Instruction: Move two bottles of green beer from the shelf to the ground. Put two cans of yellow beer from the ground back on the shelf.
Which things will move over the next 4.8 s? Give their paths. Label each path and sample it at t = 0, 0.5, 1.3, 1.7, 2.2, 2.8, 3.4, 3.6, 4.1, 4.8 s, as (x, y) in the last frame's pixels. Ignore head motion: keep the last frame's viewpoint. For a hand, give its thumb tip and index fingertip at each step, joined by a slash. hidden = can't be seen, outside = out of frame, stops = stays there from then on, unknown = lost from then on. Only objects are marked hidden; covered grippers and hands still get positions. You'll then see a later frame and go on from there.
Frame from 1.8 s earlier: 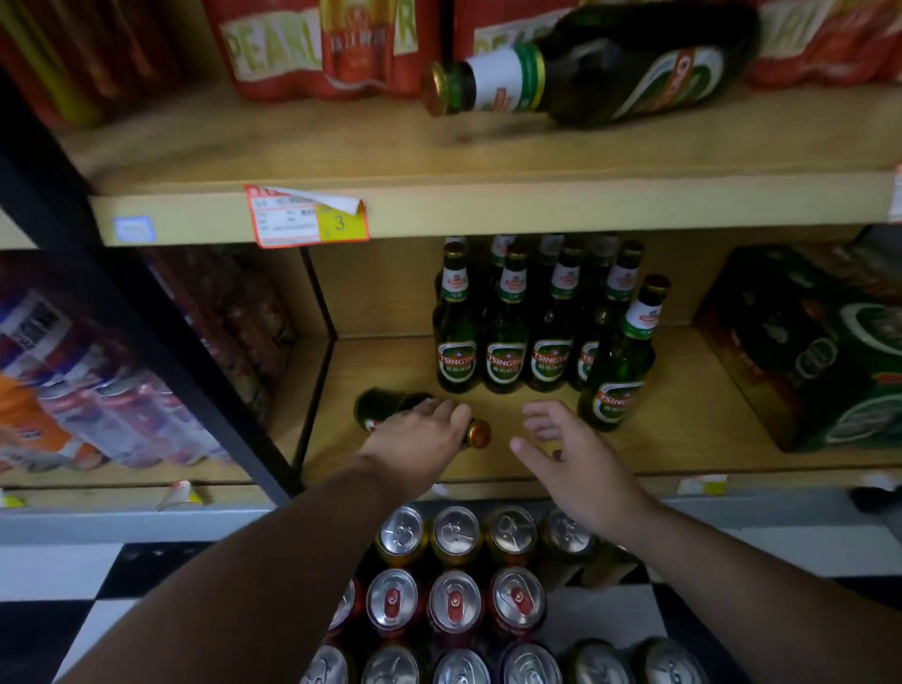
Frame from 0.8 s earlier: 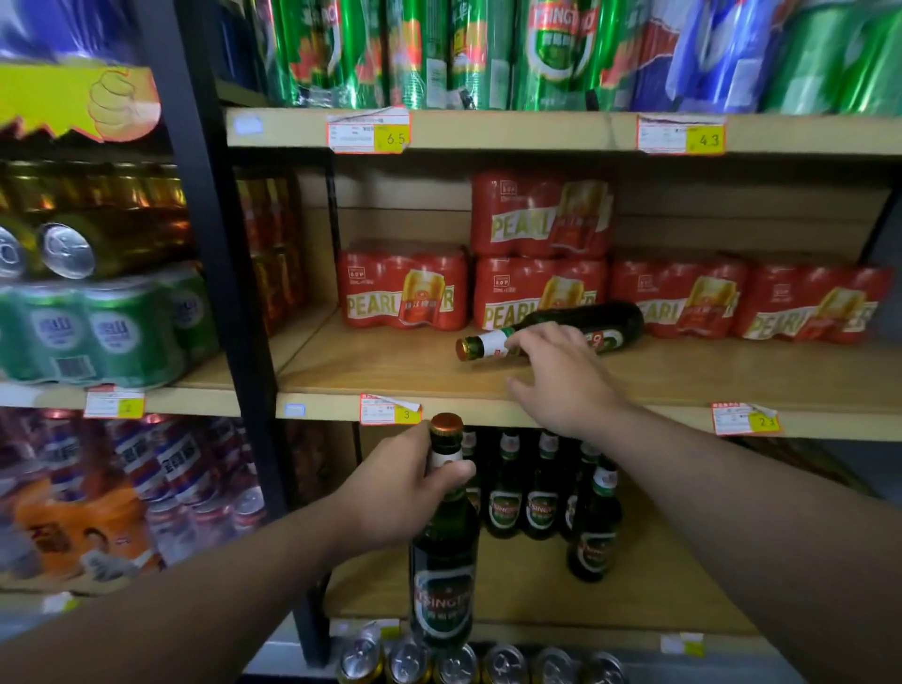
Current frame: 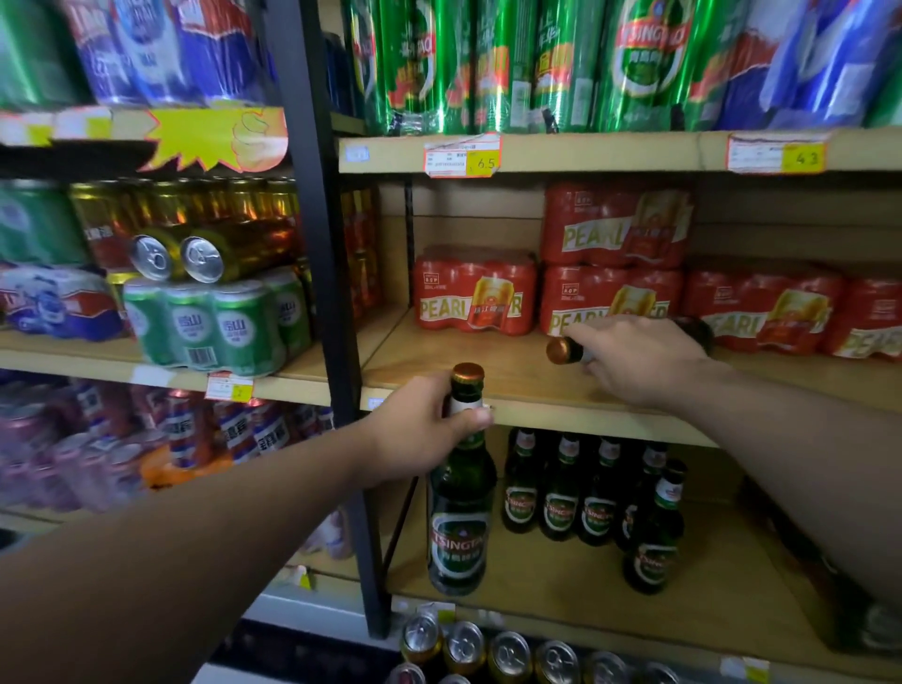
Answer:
green glass beer bottle: (461, 487) (372, 498) (230, 632) (235, 674) (236, 672) (235, 675) (246, 672) stops
green glass beer bottle: (634, 338) (522, 368) (288, 629) (296, 670) (286, 673) (283, 679) (294, 667) stops
left hand: (495, 404)/(486, 406) (403, 400)/(399, 400) (252, 584)/(251, 578) (250, 634)/(253, 628) (249, 634)/(255, 622) (246, 640)/(254, 626) (258, 624)/(252, 557) (321, 605)/(316, 544) (421, 634)/(410, 596) (434, 665)/(417, 627)
right hand: (579, 357)/(568, 340) (488, 285)/(497, 260) (274, 599)/(286, 572) (286, 657)/(294, 632) (273, 666)/(289, 637) (273, 671)/(289, 639) (305, 668)/(329, 599) (354, 665)/(370, 602) (454, 639)/(468, 615) (440, 653)/(470, 624)

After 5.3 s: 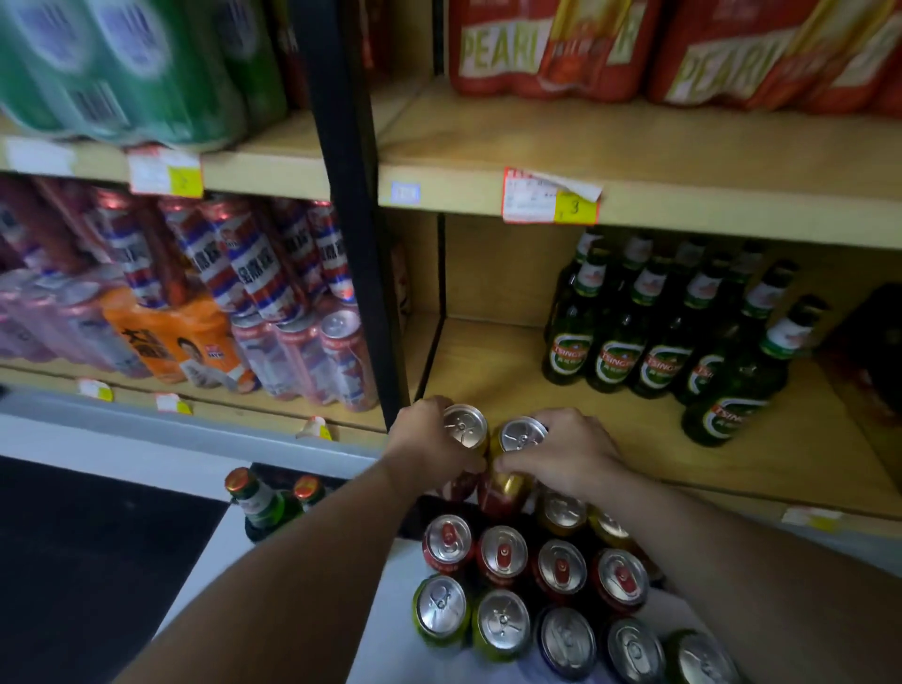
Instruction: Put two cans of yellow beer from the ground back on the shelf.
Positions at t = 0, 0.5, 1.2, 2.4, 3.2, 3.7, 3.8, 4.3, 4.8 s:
yellow and red beer can: (461, 448) (475, 340) (584, 72) (564, 100) (554, 103) (559, 96) (562, 89) (545, 81) (545, 81)
yellow and red beer can: (513, 464) (560, 345) (683, 100) (639, 131) (626, 136) (625, 128) (619, 86) stops
left hand: (486, 464)/(465, 426) (546, 293)/(487, 252) outside (664, 112)/(575, 31) (626, 121)/(566, 59) (645, 93)/(565, 4) (660, 98)/outside (633, 445)/(580, 371) (596, 532)/(562, 479)
right hand: (491, 457)/(525, 451) (552, 289)/(601, 234) outside (672, 139)/(722, 60) (686, 145)/(694, 80) (698, 148)/(723, 79) (724, 148)/(752, 81) (665, 397)/(662, 372) (624, 530)/(629, 495)

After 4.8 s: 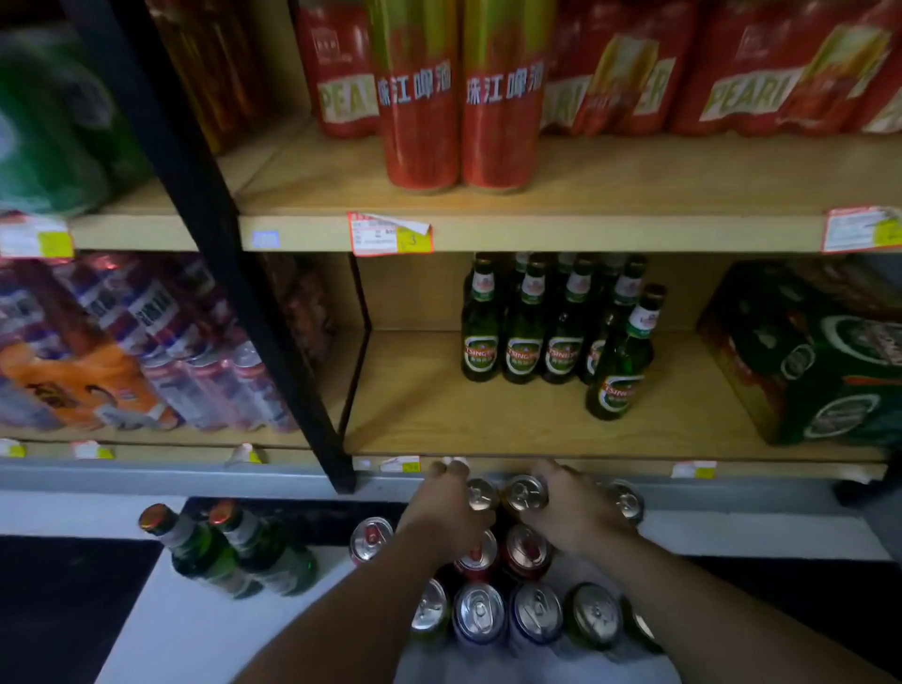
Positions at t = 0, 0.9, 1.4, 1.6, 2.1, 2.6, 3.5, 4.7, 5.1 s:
yellow and red beer can: (479, 496) (481, 473) (488, 394) (513, 318) (607, 61) (615, 66) (581, 84) (558, 101) (556, 102)
yellow and red beer can: (524, 495) (523, 472) (559, 399) (607, 317) (732, 64) (714, 71) (663, 108) (632, 114) (631, 113)
left hand: (492, 511)/(466, 468) (496, 496)/(473, 469) (530, 363)/(495, 350) (572, 251)/(517, 241) outside outside (641, 129)/(549, 125) (615, 137)/(543, 142) (605, 147)/(537, 141)
right hand: (518, 505)/(524, 474) (502, 493)/(521, 470) (536, 385)/(561, 329) (577, 262)/(610, 210) outside outside (676, 149)/(704, 99) (630, 166)/(684, 130) (628, 166)/(686, 131)

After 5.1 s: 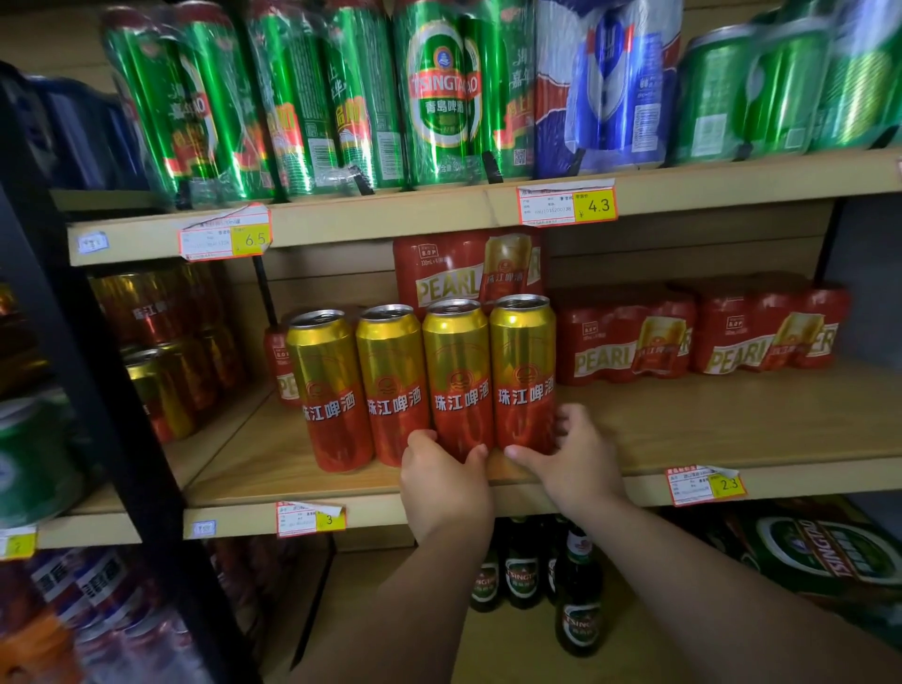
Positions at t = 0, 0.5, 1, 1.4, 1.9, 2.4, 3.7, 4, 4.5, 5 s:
yellow and red beer can: outside outside outside outside outside outside (618, 390) (609, 387) (598, 375) (582, 374)
yellow and red beer can: outside outside outside outside outside outside (713, 380) (697, 380) (690, 379) (666, 375)
left hand: (479, 436)/(431, 430) (509, 512)/(476, 472) outside/(519, 669) outside outside outside (672, 335)/(599, 314) (653, 325)/(587, 304) (638, 402)/(567, 389) (604, 410)/(556, 427)
right hand: (502, 445)/(547, 409) (552, 517)/(557, 491) outside/(587, 675) outside outside outside (680, 348)/(701, 287) (662, 343)/(690, 292) (664, 426)/(678, 360) (632, 454)/(666, 406)

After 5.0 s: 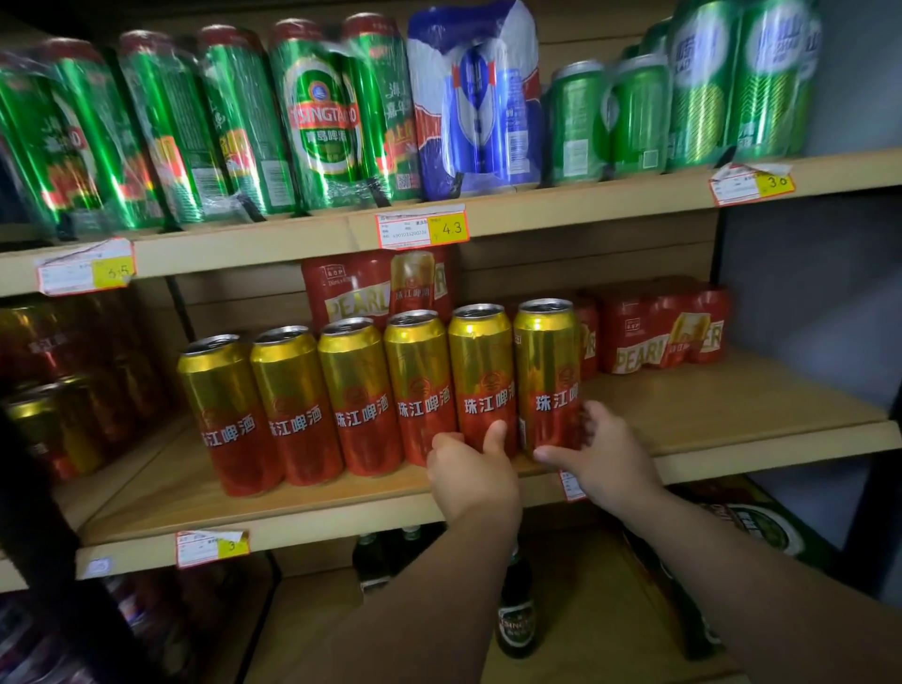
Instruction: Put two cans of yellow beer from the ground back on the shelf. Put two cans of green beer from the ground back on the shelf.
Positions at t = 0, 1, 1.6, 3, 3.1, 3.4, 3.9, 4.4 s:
yellow and red beer can: (485, 381) (483, 374) (513, 374) stops
yellow and red beer can: (548, 378) (545, 370) (559, 356) stops
left hand: (498, 415)/(459, 434) (498, 417)/(458, 433) (401, 498)/(369, 488) outside outside outside outside (53, 666)/(46, 608)
right hand: (525, 455)/(562, 406) (519, 438)/(567, 398) (456, 490)/(473, 453) outside outside outside outside (63, 652)/(169, 561)

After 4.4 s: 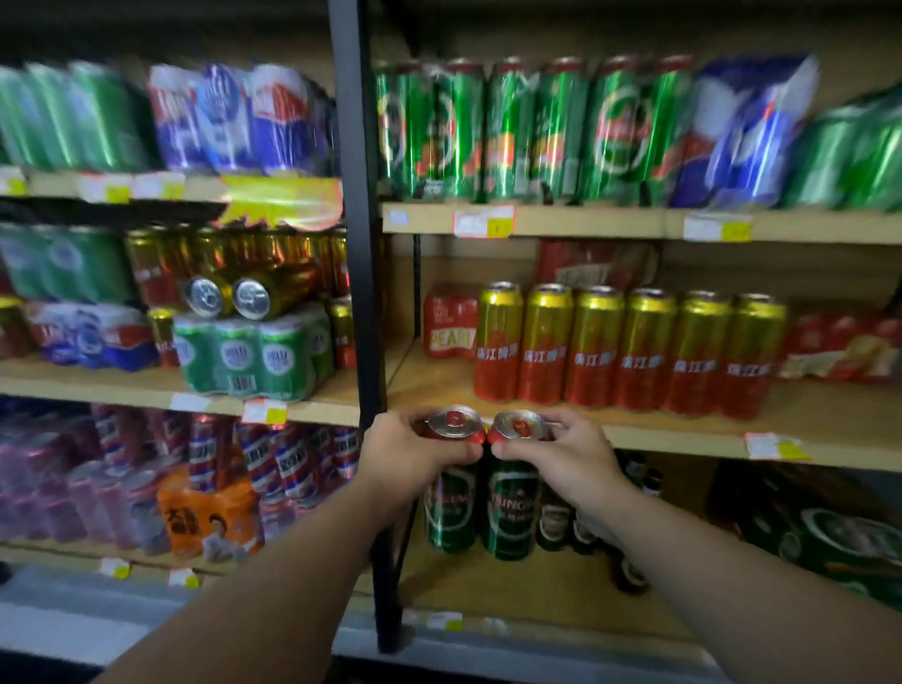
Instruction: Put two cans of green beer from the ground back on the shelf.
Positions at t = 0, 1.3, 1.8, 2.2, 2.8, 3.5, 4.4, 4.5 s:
green Tsingtao can with red rim: (452, 479) (508, 125) (505, 136) (506, 136) (505, 139) (507, 132) (509, 201) hidden
green Tsingtao can with red rim: (514, 484) (573, 124) (565, 136) (565, 136) (561, 140) (564, 132) (562, 202) hidden
left hand: (482, 453)/(459, 425) (552, 26)/(514, 34) (541, 64)/(502, 66) (527, 181)/(504, 165) (526, 179)/(503, 169) (526, 164)/(483, 151) (531, 500)/(505, 482) (530, 536)/(503, 516)
right hand: (488, 447)/(520, 418) (563, 13)/(586, 26) (547, 57)/(566, 62) (546, 184)/(558, 159) (542, 177)/(552, 162) (568, 166)/(586, 144) (531, 481)/(536, 470) (529, 514)/(534, 503)

